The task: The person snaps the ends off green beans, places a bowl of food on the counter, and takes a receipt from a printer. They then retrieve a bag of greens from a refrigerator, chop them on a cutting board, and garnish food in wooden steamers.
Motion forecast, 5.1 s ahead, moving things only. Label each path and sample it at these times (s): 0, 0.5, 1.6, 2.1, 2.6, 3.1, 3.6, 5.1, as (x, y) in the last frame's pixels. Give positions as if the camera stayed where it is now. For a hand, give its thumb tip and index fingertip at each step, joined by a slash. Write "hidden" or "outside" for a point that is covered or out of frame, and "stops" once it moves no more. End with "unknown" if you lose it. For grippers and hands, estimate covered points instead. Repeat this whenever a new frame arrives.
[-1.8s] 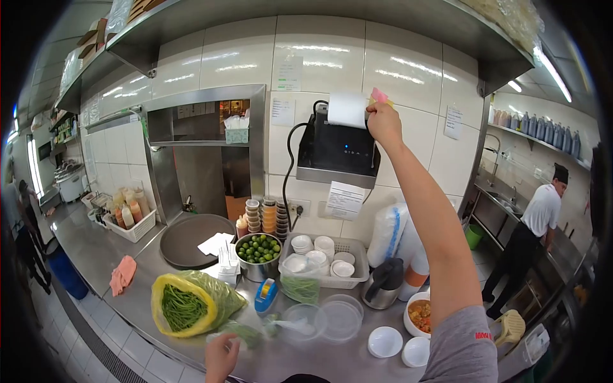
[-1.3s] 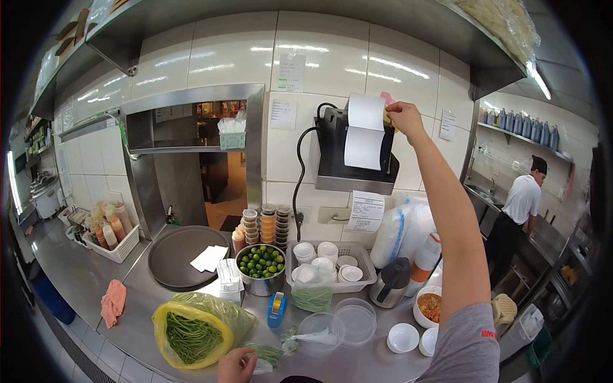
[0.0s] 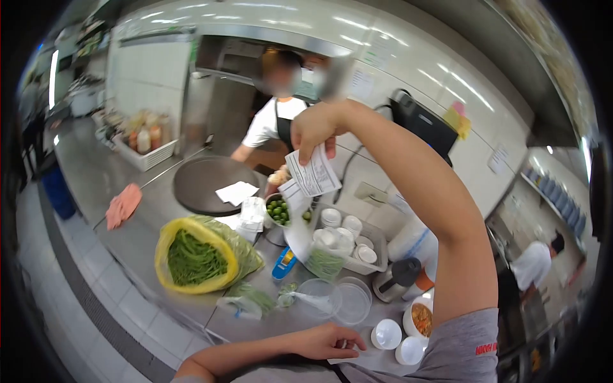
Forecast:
white printed order slip: (311, 174) (222, 208) (42, 141) (51, 120) (43, 137) hidden hidden hidden
white printed order slip: hidden hidden (68, 165) (153, 52) hidden hidden hidden hidden
left hand: (354, 357)/(365, 348) (165, 206)/(223, 188) (34, 135)/(42, 133) (49, 111)/(56, 112) (40, 134)/(44, 134) unknown
right hand: (302, 163)/(306, 162) (234, 181)/(226, 190) (74, 161)/(75, 162) (155, 54)/(156, 56) (131, 65)/(132, 64) unknown

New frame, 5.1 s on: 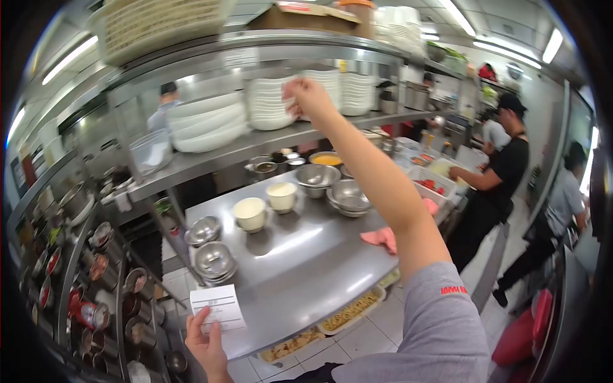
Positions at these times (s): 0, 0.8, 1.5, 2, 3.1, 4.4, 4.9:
white printed order slip: (216, 308) (443, 343) (502, 282) (521, 268) (518, 291) (544, 250) (546, 248)
left hand: (217, 326)/(209, 311) (440, 352)/(439, 342) (503, 290)/(499, 283) (524, 274)/(519, 268) (517, 292)/(516, 288) (544, 250)/(543, 248) (545, 247)/(544, 247)
right hand: (284, 87)/(288, 89) (577, 268)/(576, 271) unknown

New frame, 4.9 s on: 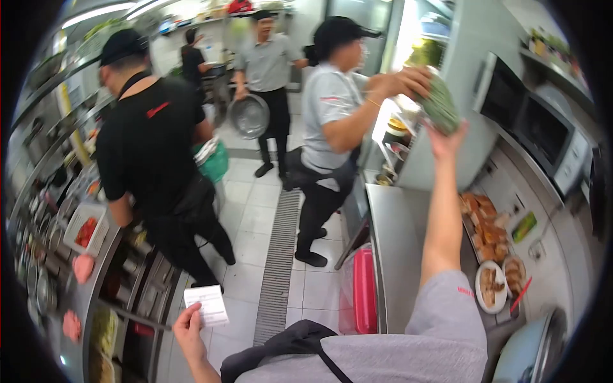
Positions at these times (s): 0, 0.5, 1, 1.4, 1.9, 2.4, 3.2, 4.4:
white printed order slip: (206, 306) outside hidden hidden hidden hidden hidden hidden
bunch of leafy greens: (440, 105) outside hidden hidden hidden hidden hidden hidden
clear plastic bag: (439, 101) outside hidden hidden hidden hidden hidden hidden
left hand: (195, 312)/(196, 306) outside unknown
right hand: (461, 121)/(448, 114) (445, 275)/(467, 265) unknown

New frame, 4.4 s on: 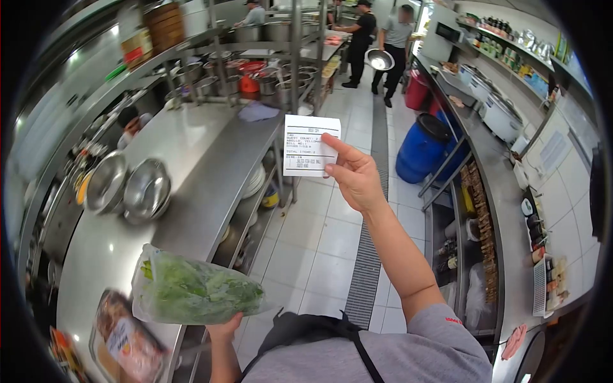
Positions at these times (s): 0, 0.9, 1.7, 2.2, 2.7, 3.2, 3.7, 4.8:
white printed order slip: (311, 146) (388, 62) hidden hidden hidden hidden hidden outside
bunch of leafy greens: (196, 292) (337, 78) (309, 49) (323, 49) (333, 47) (370, 64) (380, 87) (420, 366)
clear plastic bag: (196, 290) (337, 78) (309, 49) (323, 49) (332, 47) (370, 64) (380, 87) (419, 369)
left hand: (239, 312)/(216, 292) (351, 88)/(341, 82) (322, 52)/(316, 52) (329, 50)/(323, 52) (336, 50)/(338, 49) (371, 65)/(375, 67) (388, 92)/(387, 93) outside
right hand: (326, 170)/(323, 139) (392, 62)/(390, 61) outside outside (322, 16)/(320, 15) (365, 62)/(365, 64) (381, 86)/(380, 89) outside

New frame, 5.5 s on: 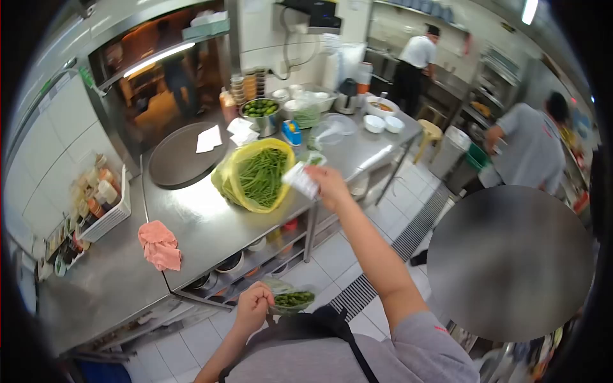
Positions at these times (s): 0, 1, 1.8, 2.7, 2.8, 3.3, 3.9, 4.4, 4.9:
bunch of leafy greens: (291, 299) (370, 272) (519, 293) (546, 296) stops
clear plastic bag: (288, 297) (375, 274) (525, 290) (550, 293) (546, 295) (548, 293) (545, 292) (550, 286) (557, 274)
left hand: (267, 301)/(272, 305) (380, 286)/(376, 282) (523, 283)/(516, 284) (549, 286)/(549, 282) (544, 286)/(544, 282) (544, 293)/(543, 289) (545, 281)/(542, 278) (550, 284)/(549, 286) (561, 274)/(560, 271)
right hand: (308, 171)/(305, 168) (223, 110)/(223, 106) (523, 291)/(523, 286) (548, 301)/(548, 303) (544, 306)/(543, 307) (550, 296)/(550, 297) (546, 314)/(545, 317) (552, 286)/(549, 294) (544, 296)/(550, 302)

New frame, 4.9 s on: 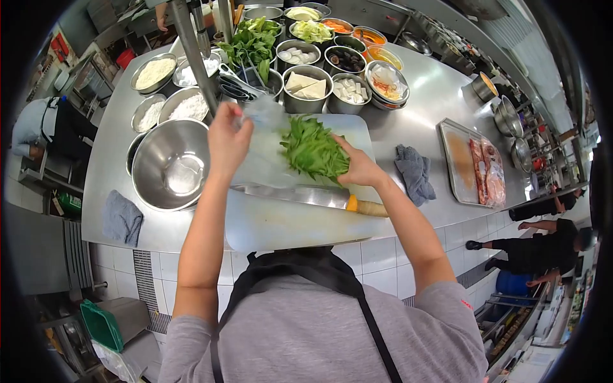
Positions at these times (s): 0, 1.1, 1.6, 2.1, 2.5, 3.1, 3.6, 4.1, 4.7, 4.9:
bunch of leafy greens: (314, 149) (301, 164) (301, 164) (301, 164) (301, 164) (318, 167) (313, 186) (309, 185) (312, 183) (305, 186)
clear plastic bag: (257, 139) (192, 342) (110, 344) hidden hidden hidden hidden hidden hidden hidden
long knife with yellow-orange handle: (321, 198) (321, 198) (321, 198) (321, 198) (321, 198) (327, 210) (368, 232) (328, 211) (334, 200) (316, 206)
left hand: (254, 117)/(240, 122) (179, 342)/(180, 337) (111, 350)/(112, 352) (110, 354)/(114, 361) (127, 291)/(122, 282) (301, 185)/(312, 141) (303, 207)/(302, 170) (300, 206)/(297, 181) (302, 199)/(299, 163) (285, 182)/(276, 163)
right hand: (335, 175)/(332, 132) (186, 355)/(176, 357) (193, 312)/(195, 306) (205, 310)/(211, 307) (320, 321)/(325, 316) (363, 237)/(366, 224) (373, 291)/(383, 273) (340, 258)/(349, 247) (340, 246)/(349, 237) (326, 261)/(337, 251)

